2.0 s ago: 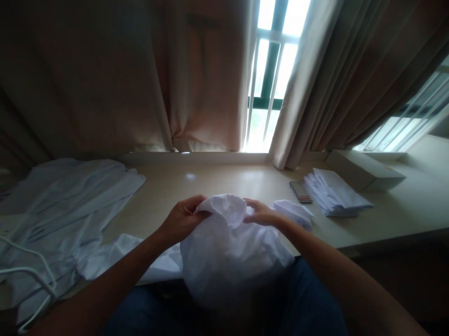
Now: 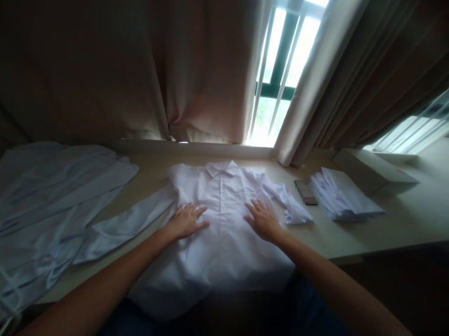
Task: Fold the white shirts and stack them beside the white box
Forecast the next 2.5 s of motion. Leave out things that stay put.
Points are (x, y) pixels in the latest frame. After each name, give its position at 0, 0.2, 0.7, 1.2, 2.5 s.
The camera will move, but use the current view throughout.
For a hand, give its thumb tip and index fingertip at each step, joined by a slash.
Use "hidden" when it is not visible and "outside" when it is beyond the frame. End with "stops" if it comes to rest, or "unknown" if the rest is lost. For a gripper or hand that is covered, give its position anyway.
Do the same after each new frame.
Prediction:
white long-sleeved shirt: (220, 231) (225, 227) (229, 219) (230, 222) (227, 229)
left hand: (208, 223)/(207, 208) (215, 216)/(210, 201) (220, 204)/(215, 190) (163, 288)/(148, 284) (161, 296)/(155, 298)
right hand: (248, 218)/(248, 204) (240, 211)/(244, 199) (246, 198)/(247, 187) (293, 259)/(304, 255) (287, 251)/(284, 239)

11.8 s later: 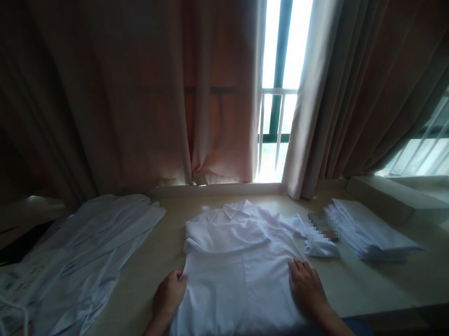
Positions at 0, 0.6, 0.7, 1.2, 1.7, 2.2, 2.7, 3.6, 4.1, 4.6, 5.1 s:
white long-sleeved shirt: (243, 266) (240, 266) (239, 266) (239, 263) (240, 264) (237, 266) (237, 265) (239, 257) (238, 257) (237, 258) (234, 260)
left hand: (185, 272)/(180, 273) (187, 259)/(180, 260) (186, 255)/(178, 255) (177, 260)/(178, 258) (186, 258)/(181, 255) (177, 260)/(178, 259) (183, 258)/(184, 255) (178, 264)/(181, 258) (178, 262)/(182, 257) stops
right hand: (294, 271)/(288, 262) (273, 251)/(274, 248) (264, 238)/(263, 229) (263, 235)/(264, 233) (269, 232)/(269, 224) (278, 231)/(277, 223) (277, 223)/(279, 226) (223, 210)/(224, 209) (221, 205)/(221, 204) (207, 215)/(208, 215) (207, 222)/(209, 215)

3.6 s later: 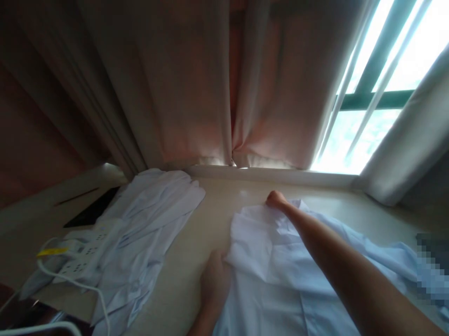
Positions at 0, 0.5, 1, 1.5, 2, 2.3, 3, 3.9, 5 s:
white long-sleeved shirt: (298, 275) (300, 278) (297, 277) (299, 288) (300, 289) (303, 291) (300, 290) (314, 305) (319, 308)
left hand: (222, 263)/(225, 256) (222, 261)/(225, 256) (222, 261)/(224, 257) (222, 259)/(223, 256) (223, 256)/(224, 252) (225, 255)/(225, 252) (226, 253)/(225, 251) (232, 254)/(226, 250) outside
right hand: (270, 201)/(271, 200) (269, 196)/(269, 194) (251, 205)/(251, 205) (257, 221)/(257, 209) (361, 267)/(356, 250) (365, 266)/(361, 250) outside outside outside

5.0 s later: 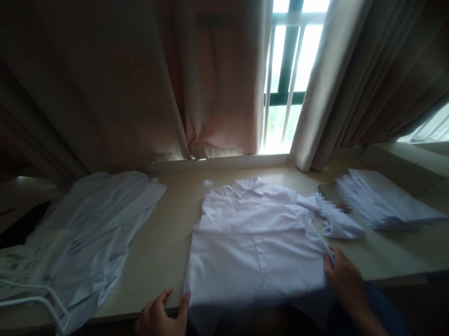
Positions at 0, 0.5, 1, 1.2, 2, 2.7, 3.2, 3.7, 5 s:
right hand: (328, 257)/(329, 249) (331, 257)/(334, 247) (328, 257)/(328, 247) (316, 246)/(313, 235) (308, 232)/(300, 227) (332, 228)/(346, 231) (417, 185)/(414, 191) (435, 229)/(428, 235) outside

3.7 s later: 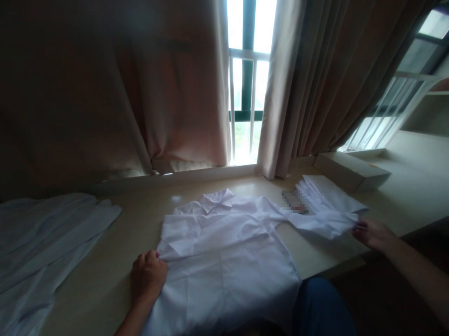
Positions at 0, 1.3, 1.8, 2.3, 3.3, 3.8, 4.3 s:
left hand: (158, 259)/(159, 255) (152, 258)/(154, 256) (152, 259)/(154, 255) (150, 259)/(153, 254) (160, 256)/(157, 257) (155, 247)/(154, 257) (156, 242)/(158, 241)
right hand: (359, 218)/(355, 224) (383, 204)/(392, 205) unknown

